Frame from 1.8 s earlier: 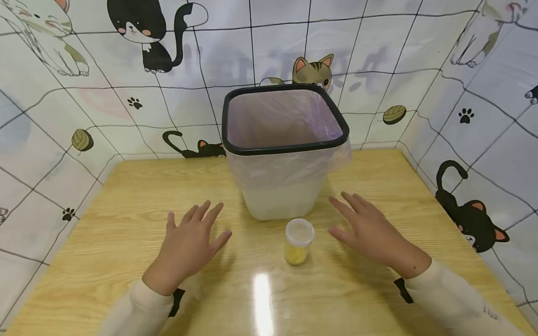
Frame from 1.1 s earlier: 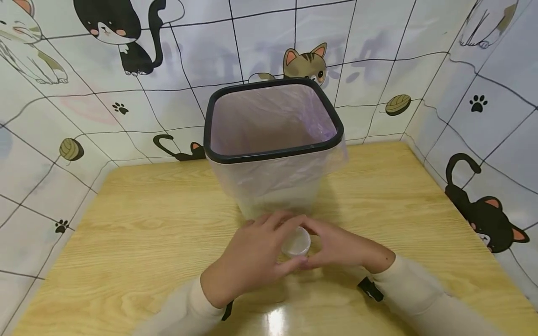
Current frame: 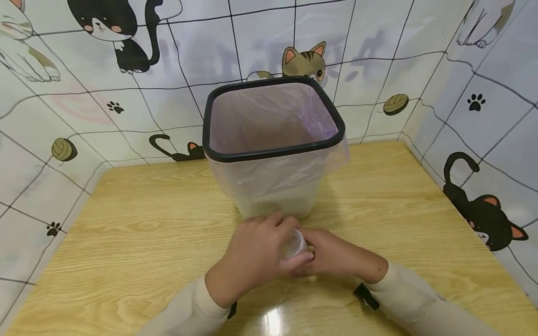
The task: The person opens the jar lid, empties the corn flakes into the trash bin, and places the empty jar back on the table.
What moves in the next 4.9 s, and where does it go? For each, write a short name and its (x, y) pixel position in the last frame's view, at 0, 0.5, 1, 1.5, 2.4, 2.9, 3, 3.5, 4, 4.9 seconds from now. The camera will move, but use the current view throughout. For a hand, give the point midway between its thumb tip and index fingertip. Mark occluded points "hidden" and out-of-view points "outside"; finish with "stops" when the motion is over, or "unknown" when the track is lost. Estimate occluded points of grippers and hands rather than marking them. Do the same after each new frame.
clear plastic jar: (303, 251) (292, 254) (291, 254) (293, 255) stops
round translucent jar lid: (294, 243) (281, 227) (272, 225) (275, 229) (271, 246) stops
left hand: (303, 247) (289, 226) (276, 225) (283, 229) (274, 252) (269, 257) (271, 257) (268, 252) (276, 228) (230, 145)

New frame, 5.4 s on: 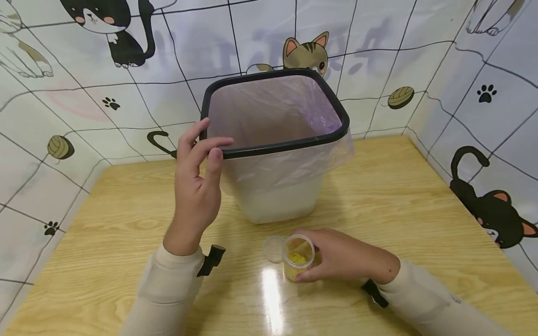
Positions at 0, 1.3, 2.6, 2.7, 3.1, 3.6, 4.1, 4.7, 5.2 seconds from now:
clear plastic jar: (298, 258) (303, 242) (340, 200) (344, 196) (348, 192) (351, 189) (358, 182) (364, 175) (363, 172)
right hand: (293, 265) (297, 250) (329, 200) (331, 196) (336, 189) (339, 187) (348, 179) (358, 172) (354, 171)

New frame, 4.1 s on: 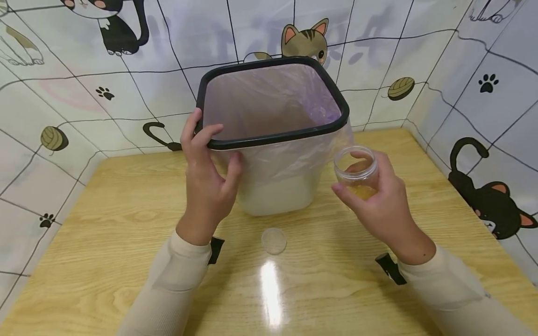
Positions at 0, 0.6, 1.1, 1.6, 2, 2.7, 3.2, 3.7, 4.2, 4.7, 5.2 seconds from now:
clear plastic jar: (357, 174) (363, 167) (362, 163) (369, 157) (379, 142) (389, 101) (369, 75) (341, 63) (304, 52) (278, 58) (274, 77)
right hand: (346, 171) (357, 163) (352, 162) (362, 152) (374, 132) (386, 96) (368, 74) (343, 61) (311, 54) (288, 60) (284, 71)

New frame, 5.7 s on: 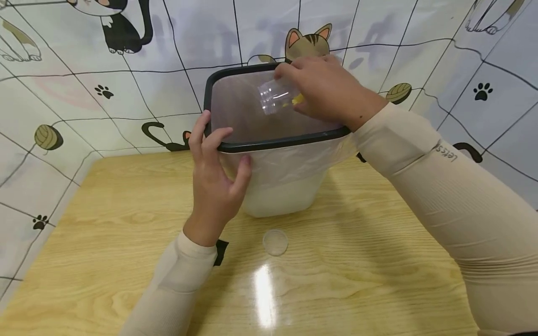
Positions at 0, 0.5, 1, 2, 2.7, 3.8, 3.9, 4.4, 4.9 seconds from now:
right hand: (289, 92) (288, 92) (289, 88) (293, 79) (294, 81) (292, 80) (294, 81) (293, 84) (291, 86)

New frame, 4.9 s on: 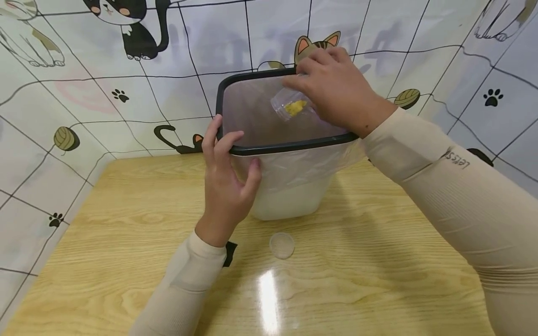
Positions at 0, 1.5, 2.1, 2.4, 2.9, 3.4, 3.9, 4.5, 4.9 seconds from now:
clear plastic jar: (292, 102) (291, 101) (292, 101) (292, 105) (293, 106) (292, 106) (292, 106) (291, 104) (307, 99)
right hand: (301, 91) (301, 88) (301, 87) (301, 89) (303, 90) (302, 93) (300, 91) (301, 84) (315, 83)

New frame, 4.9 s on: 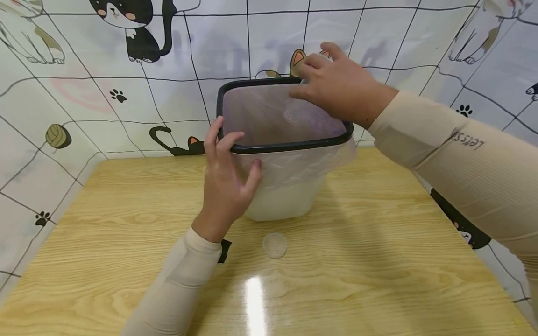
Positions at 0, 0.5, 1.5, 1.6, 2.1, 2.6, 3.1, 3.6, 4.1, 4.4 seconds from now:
clear plastic jar: (303, 106) (304, 108) (309, 104) (315, 103) (313, 105) (317, 104) (314, 105) (312, 107) (317, 102) (318, 103)
right hand: (311, 92) (315, 95) (322, 92) (325, 92) (326, 93) (329, 92) (326, 94) (323, 94) (330, 88) (330, 91)

